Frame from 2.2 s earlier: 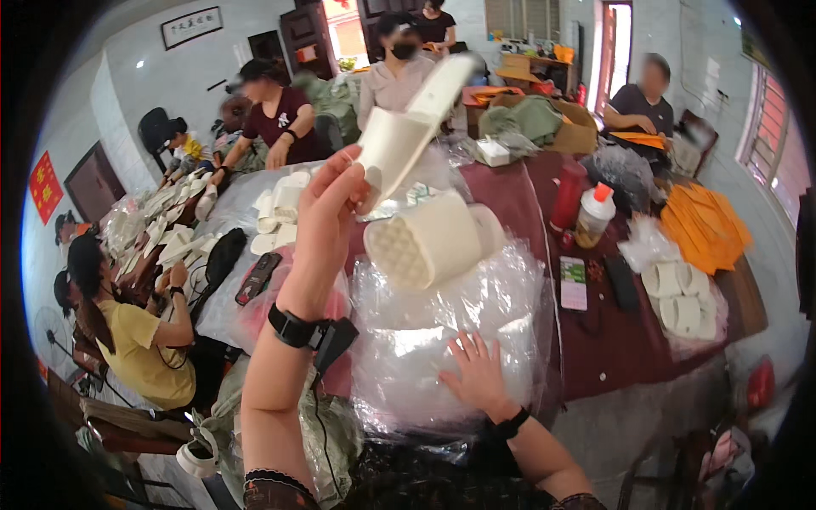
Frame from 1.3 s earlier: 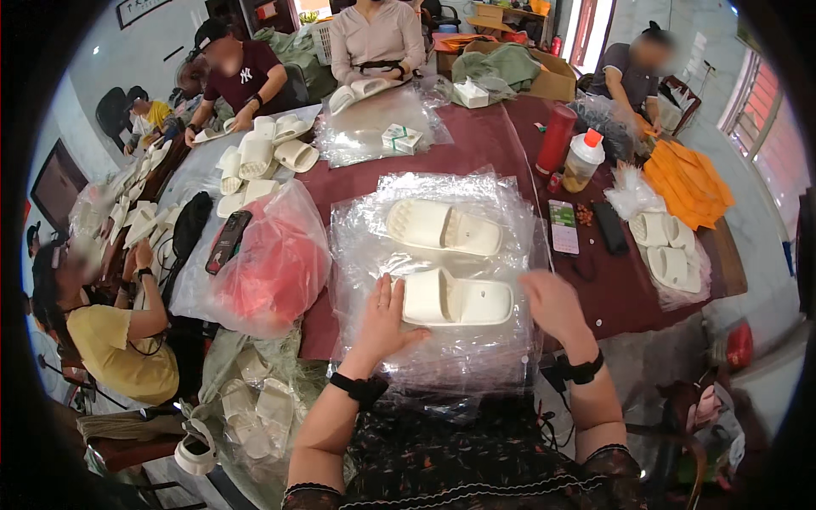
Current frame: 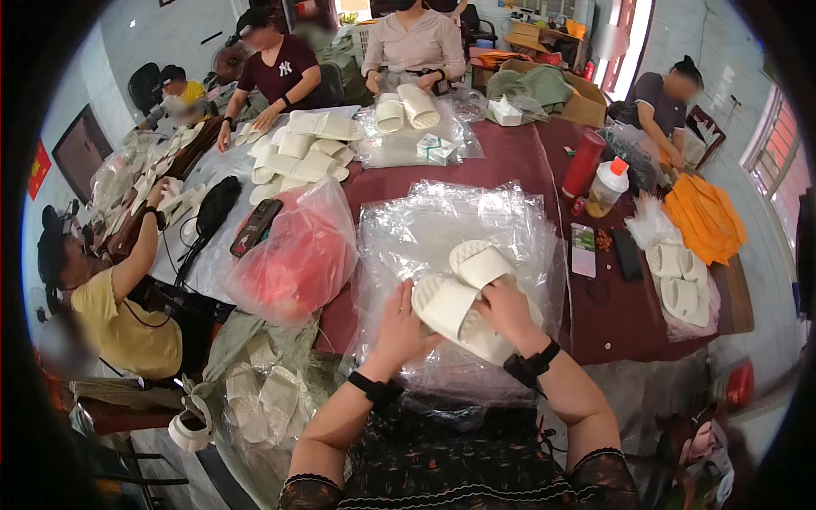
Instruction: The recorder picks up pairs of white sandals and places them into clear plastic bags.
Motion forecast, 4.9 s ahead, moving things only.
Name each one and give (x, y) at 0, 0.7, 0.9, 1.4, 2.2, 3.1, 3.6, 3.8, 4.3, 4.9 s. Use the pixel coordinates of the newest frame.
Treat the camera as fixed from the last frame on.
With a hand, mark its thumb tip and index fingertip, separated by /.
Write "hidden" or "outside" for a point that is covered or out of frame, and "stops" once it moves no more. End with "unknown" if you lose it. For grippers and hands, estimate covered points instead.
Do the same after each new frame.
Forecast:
pair of white sandals: (472, 296) (566, 329) (581, 346) (569, 351) (513, 354) (511, 350) (519, 340) (506, 329) (453, 268) (441, 274)
clear plastic bag: hidden (453, 296) (453, 299) (453, 298) (460, 291) (469, 303) (466, 302) (464, 299) (458, 290) (451, 299)
left hand: (442, 335)/(415, 288) (458, 351)/(465, 308) (460, 341)/(462, 302) (451, 355)/(456, 324) (440, 313)/(452, 305) (445, 282)/(442, 264) (495, 382)/(517, 329) (500, 380)/(530, 348) (493, 397)/(540, 375) (384, 328)/(376, 324)
right hand: (472, 305)/(484, 297) (579, 334)/(580, 330) (591, 349)/(591, 340) (582, 359)/(580, 349) (508, 363)/(520, 361) (505, 352)/(514, 351) (508, 356)/(513, 352) (500, 356)/(510, 336) (462, 276)/(473, 276) (554, 357)/(543, 360)

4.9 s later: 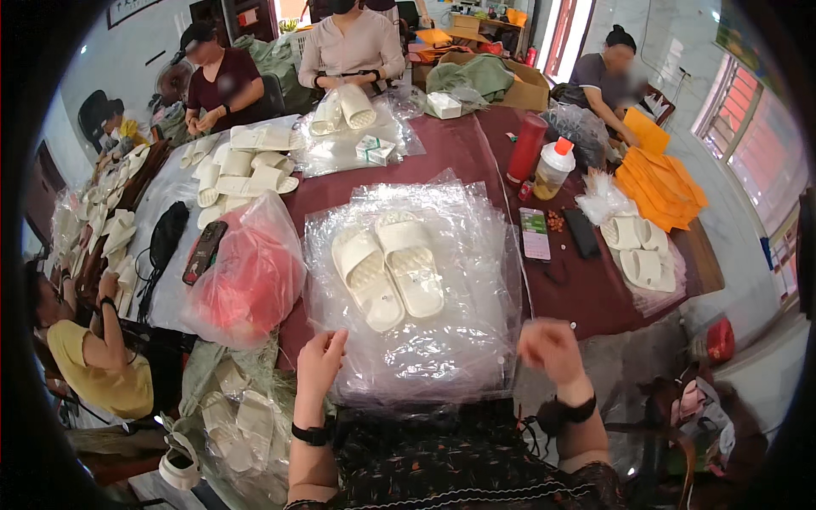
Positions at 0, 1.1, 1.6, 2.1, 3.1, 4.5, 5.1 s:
left hand: (345, 337)/(337, 334) (364, 348)/(359, 353) (342, 333)/(328, 322) (373, 337)/(357, 319) (370, 331)/(356, 317) (371, 338)/(347, 310) (374, 351)/(347, 334)
right hand: (519, 346)/(508, 350) (494, 300)/(494, 306) (491, 287)/(491, 293) (463, 314)/(475, 313) (467, 306)/(474, 307) (470, 308)/(476, 307) (472, 314)/(479, 313)

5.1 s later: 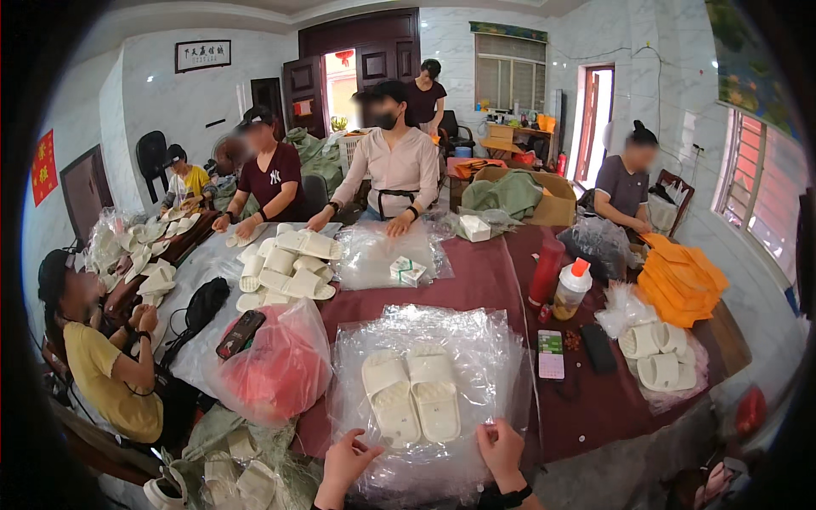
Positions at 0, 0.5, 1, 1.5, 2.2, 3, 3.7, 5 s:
left hand: (384, 452)/(360, 433) (383, 455)/(367, 438) (382, 458)/(370, 435) (378, 458)/(363, 440) (363, 439)/(358, 428) (371, 457)/(371, 446) (344, 412)/(344, 409) (390, 416)/(389, 397)
right hand: (481, 428)/(489, 427) (480, 430)/(487, 432) (484, 430)/(491, 428) (483, 436)/(490, 429) (487, 420)/(480, 419) (490, 429)/(485, 427) (496, 397)/(494, 383) (439, 428)/(439, 413)

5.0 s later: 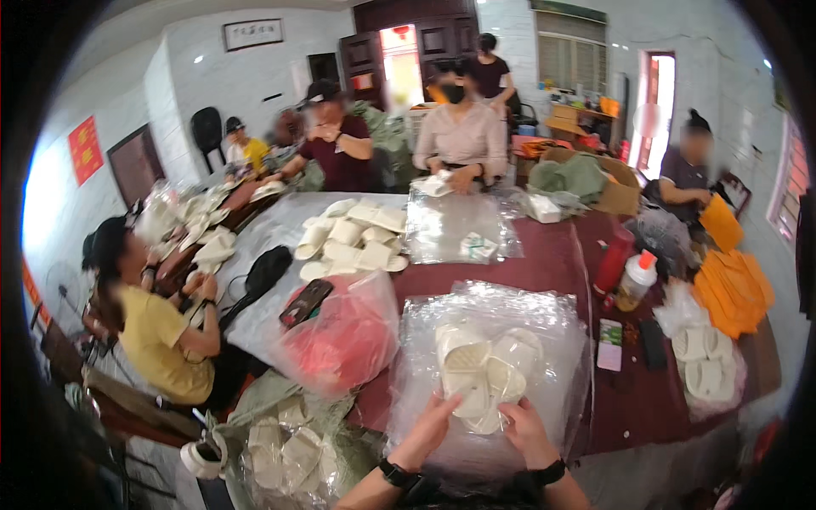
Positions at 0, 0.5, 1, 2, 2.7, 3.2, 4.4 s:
left hand: (454, 392)/(453, 374) (465, 401)/(469, 396) (470, 406)/(471, 401) (455, 406)/(458, 403) stops
right hand: (497, 408)/(498, 393) (497, 415)/(501, 403) (527, 418)/(523, 408) (501, 440)/(509, 413) (499, 441)/(509, 414) (500, 442)/(510, 415) (499, 434)/(508, 406)

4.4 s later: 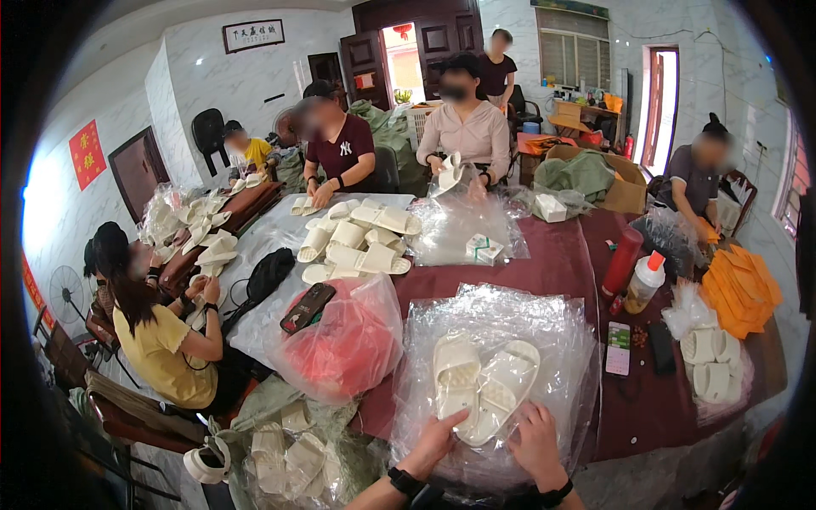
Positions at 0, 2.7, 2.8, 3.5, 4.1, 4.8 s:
left hand: (465, 412)/(467, 404) (288, 424)/(247, 407) (287, 416)/(249, 398) (403, 236)/(363, 234) (423, 225)/(423, 233) (368, 262)/(323, 259)

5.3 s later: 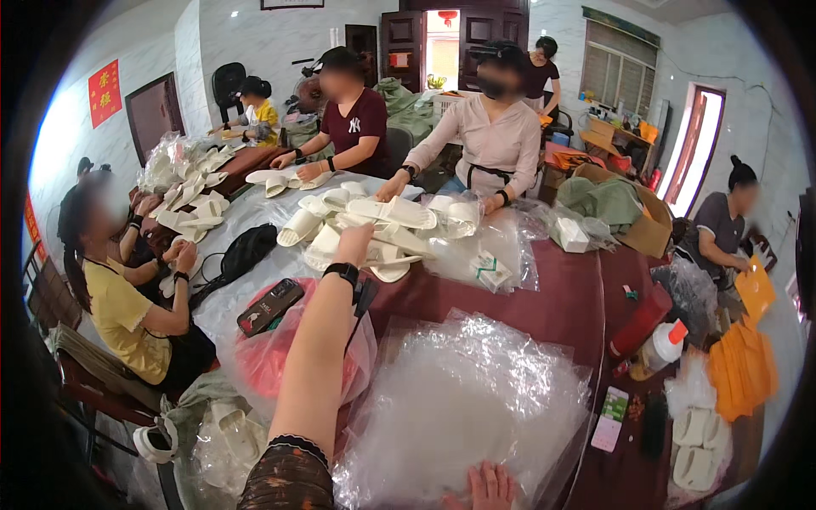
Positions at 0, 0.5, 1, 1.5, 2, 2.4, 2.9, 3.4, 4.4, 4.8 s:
bunch of white sandals: (389, 236) (493, 261) (522, 346) (495, 353) stops
pair of white sandals: hidden (368, 256) (368, 256) (415, 269) (425, 247) (458, 265) (398, 296) stops
pair of white sandals: hidden hidden hidden (561, 341) (561, 341) (561, 341) (561, 341) (561, 341) (568, 294) (562, 303)
left hand: (369, 236)/(362, 233) (450, 228)/(449, 240) (527, 325)/(526, 335) (380, 256)/(364, 263) (379, 234)/(384, 236) (436, 265)/(441, 266) (445, 442)/(453, 401) (425, 488)/(442, 451) unknown
right hand: (452, 501)/(476, 471) (447, 491)/(475, 466) (445, 492)/(471, 466) (450, 497)/(474, 469) (448, 498)/(473, 470) (446, 491)/(472, 465) (446, 490)/(473, 466) (523, 449)/(551, 423) (604, 354)/(614, 327) (631, 402)/(648, 369)

